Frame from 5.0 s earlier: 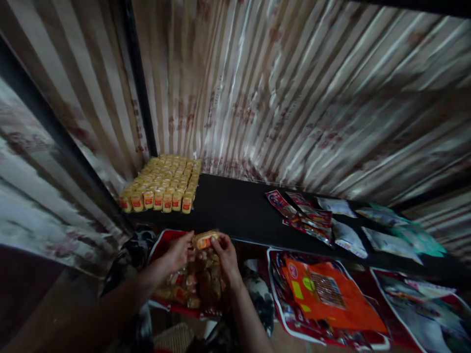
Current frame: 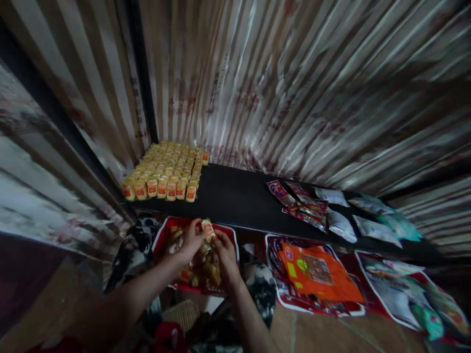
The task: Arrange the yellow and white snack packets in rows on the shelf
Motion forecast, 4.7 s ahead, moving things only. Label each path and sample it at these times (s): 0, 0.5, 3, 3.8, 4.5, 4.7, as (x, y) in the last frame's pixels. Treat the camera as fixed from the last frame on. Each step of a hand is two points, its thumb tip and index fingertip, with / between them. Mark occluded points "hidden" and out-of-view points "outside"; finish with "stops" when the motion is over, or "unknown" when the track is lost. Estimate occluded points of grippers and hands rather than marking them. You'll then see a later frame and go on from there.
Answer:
yellow snack packet with red label: (208, 230) (220, 208) (206, 162) stops
yellow snack packet with red label: hidden hidden hidden hidden (225, 232) (223, 216)
left hand: (209, 231)/(202, 221) (220, 211)/(211, 208) (219, 180)/(219, 179) (221, 268)/(227, 267) (223, 243)/(225, 235) (222, 225)/(223, 218)
right hand: (213, 237)/(213, 231) (228, 210)/(229, 210) (216, 181)/(217, 177) (228, 264)/(225, 253) (228, 233)/(227, 226) (227, 221)/(227, 216)

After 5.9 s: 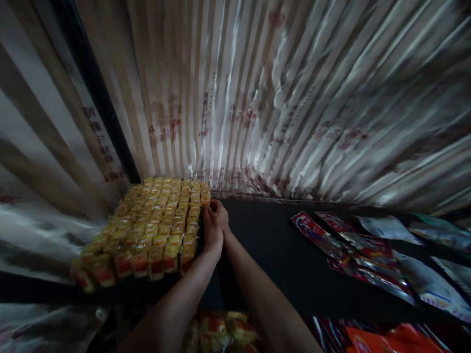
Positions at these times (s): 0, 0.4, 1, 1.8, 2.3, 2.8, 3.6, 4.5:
right hand: (208, 208)/(208, 205) (208, 205)/(209, 204) (216, 213)/(216, 209) outside unknown

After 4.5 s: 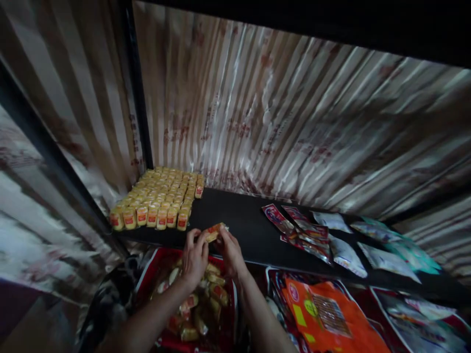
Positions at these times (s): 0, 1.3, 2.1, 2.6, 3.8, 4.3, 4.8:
yellow snack packet with red label: (213, 232) (203, 196) (200, 191) stops
left hand: (204, 244)/(210, 234) (204, 206)/(200, 202) (201, 201)/(199, 195) (202, 200)/(200, 194) (207, 296)/(212, 293) unknown
right hand: (221, 226)/(217, 231) (203, 198)/(203, 196) (201, 195)/(203, 191) (201, 195)/(201, 190) unknown

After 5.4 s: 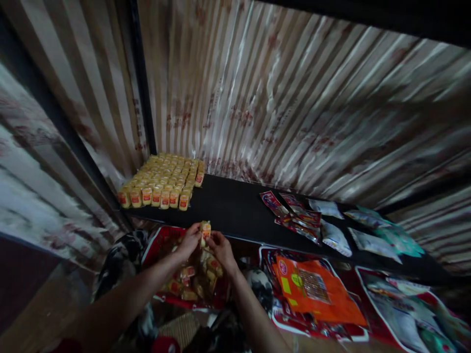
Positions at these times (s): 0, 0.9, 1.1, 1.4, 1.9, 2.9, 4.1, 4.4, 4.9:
yellow snack packet with red label: (205, 233) (204, 184) (201, 179) (200, 179) (201, 175) (200, 175) (199, 179) stops
left hand: (205, 231)/(206, 226) (207, 196)/(205, 190) (204, 191)/(202, 185) (203, 189)/(201, 184) unknown
right hand: (207, 238)/(207, 234) (205, 189)/(206, 189) (202, 185)/(203, 185) (202, 184)/(205, 181) (201, 176)/(202, 173) (207, 166)/(198, 170) (219, 221)/(215, 221) (213, 262)/(212, 261) (209, 266)/(202, 257)

